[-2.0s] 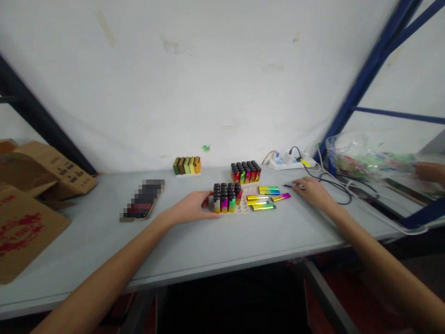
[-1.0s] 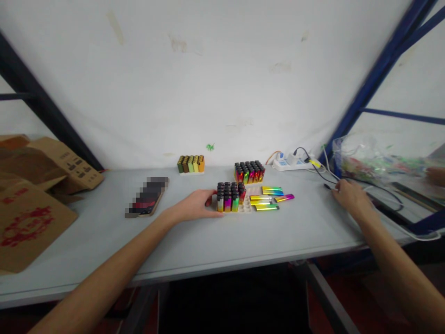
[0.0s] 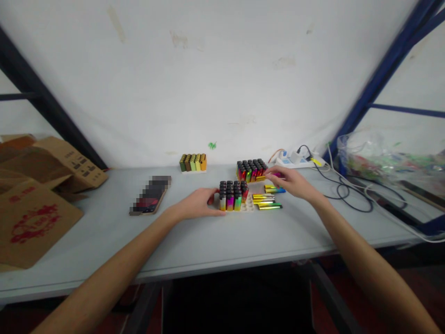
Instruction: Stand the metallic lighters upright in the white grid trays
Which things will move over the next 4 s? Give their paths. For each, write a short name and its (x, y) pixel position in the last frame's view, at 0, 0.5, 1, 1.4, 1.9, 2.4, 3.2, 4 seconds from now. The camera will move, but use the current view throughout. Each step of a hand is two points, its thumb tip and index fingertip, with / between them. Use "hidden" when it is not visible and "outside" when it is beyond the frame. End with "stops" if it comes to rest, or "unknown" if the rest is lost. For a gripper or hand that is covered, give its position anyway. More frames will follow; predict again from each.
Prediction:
pink and gold metallic lighter: (274, 173) (265, 181) (263, 183) (263, 184) (257, 180) (246, 198) stops
gold and silver metallic lighter: (263, 197) (263, 197) (263, 197) (263, 197) (263, 197) (262, 196) (261, 196) (268, 184)
right hand: (267, 177)/(265, 178) (258, 177)/(260, 183) (258, 173)/(265, 189) (260, 176)/(266, 189) (254, 180)/(254, 180) (247, 195)/(250, 196) (257, 198)/(260, 196) (262, 178)/(267, 188)

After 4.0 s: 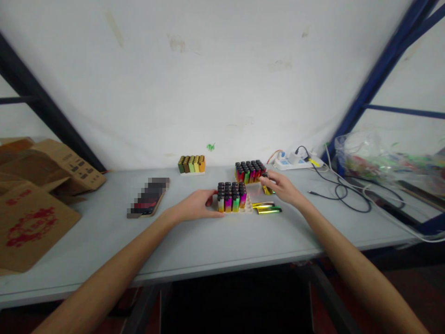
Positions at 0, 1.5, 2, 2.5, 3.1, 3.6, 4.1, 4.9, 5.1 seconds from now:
gold and silver metallic lighter: (266, 186) (247, 200) (243, 203) (243, 204) (243, 204) (243, 204) hidden hidden hidden
blue and gold metallic lighter: (276, 192) (276, 192) (276, 192) (275, 192) (274, 192) (269, 180) (266, 181) (268, 180) (263, 181)
right hand: (261, 179)/(266, 189) (248, 196)/(250, 200) (247, 201)/(247, 200) (258, 183)/(262, 190) (272, 195)/(273, 191) (266, 183)/(266, 182) (262, 178)/(260, 183) (259, 177)/(267, 188) (257, 177)/(260, 187)

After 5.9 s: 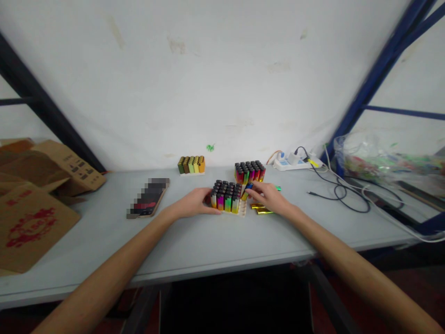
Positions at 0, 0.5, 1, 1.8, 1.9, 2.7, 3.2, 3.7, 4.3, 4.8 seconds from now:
green and gold metallic lighter: (276, 188) (271, 185) (269, 183) (265, 182) (268, 183) (271, 181) (257, 189) (247, 194) stops
gold and silver metallic lighter: (259, 206) (259, 206) (259, 206) (259, 206) (259, 206) (259, 206) (259, 206) (259, 206) (260, 205) (263, 186)
right hand: (247, 190)/(252, 194) (254, 190)/(252, 191) (266, 187)/(268, 186) (261, 179)/(266, 184) (261, 178)/(267, 185) (262, 177)/(273, 187) (254, 183)/(258, 190) (245, 196)/(251, 197) (263, 207)/(265, 204) (261, 187)/(262, 186)

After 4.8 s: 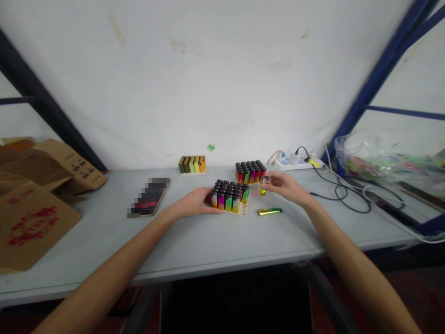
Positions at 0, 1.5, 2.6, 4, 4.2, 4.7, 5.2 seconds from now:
gold and silver metallic lighter: (264, 186) (264, 186) (245, 199) stops
green and gold metallic lighter: (270, 212) (270, 212) (270, 212) (264, 191) (263, 189) stops
right hand: (261, 187)/(263, 186) (261, 172)/(257, 185) (241, 200)/(252, 200) (259, 186)/(259, 195) (260, 182)/(261, 193) (258, 181)/(266, 193) (258, 182)/(258, 187)

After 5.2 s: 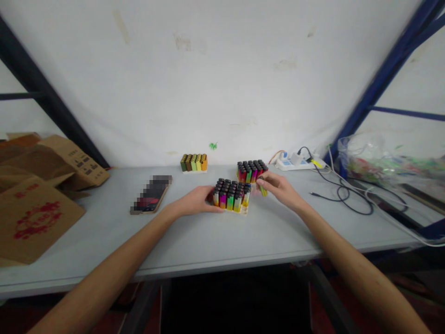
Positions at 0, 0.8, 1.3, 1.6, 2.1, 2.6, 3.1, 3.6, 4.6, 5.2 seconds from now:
white grid tray of multicolored lighters: (232, 197) (231, 197) (232, 197) (224, 190) (219, 176) (219, 173) (225, 167) stops
white grid tray of mostly red lighters: (252, 172) (252, 172) (252, 172) (253, 173) (248, 173) (249, 172) (251, 184) (249, 185) (263, 188) (262, 188)
green and gold metallic lighter: (262, 188) (246, 202) (246, 202) hidden hidden hidden hidden hidden hidden hidden
left hand: (225, 212)/(219, 199) (225, 212)/(219, 199) (225, 212)/(217, 199) (218, 205)/(210, 194) (216, 191)/(207, 186) (216, 186)/(208, 183) (222, 179)/(215, 176) (219, 181)/(216, 184) (269, 205)/(254, 172) (268, 204)/(256, 171)
right hand: (260, 181)/(259, 187) (242, 204)/(254, 199) (258, 182)/(261, 175) (261, 180)/(265, 161) (248, 185)/(250, 161) (248, 185)/(251, 163) (259, 195)/(252, 174) (239, 191)/(234, 173) (256, 172)/(258, 182) (258, 172)/(257, 165)

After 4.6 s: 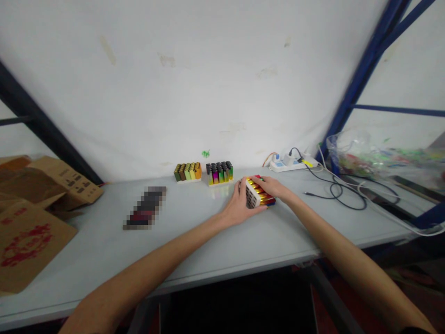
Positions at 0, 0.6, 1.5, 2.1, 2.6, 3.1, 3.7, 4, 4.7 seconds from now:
right hand: (250, 177)/(254, 186) (252, 176)/(251, 170) (265, 179)/(259, 182) (263, 176)/(264, 185) (257, 179)/(254, 183) (259, 188)/(251, 185) (252, 188)/(247, 188) stops

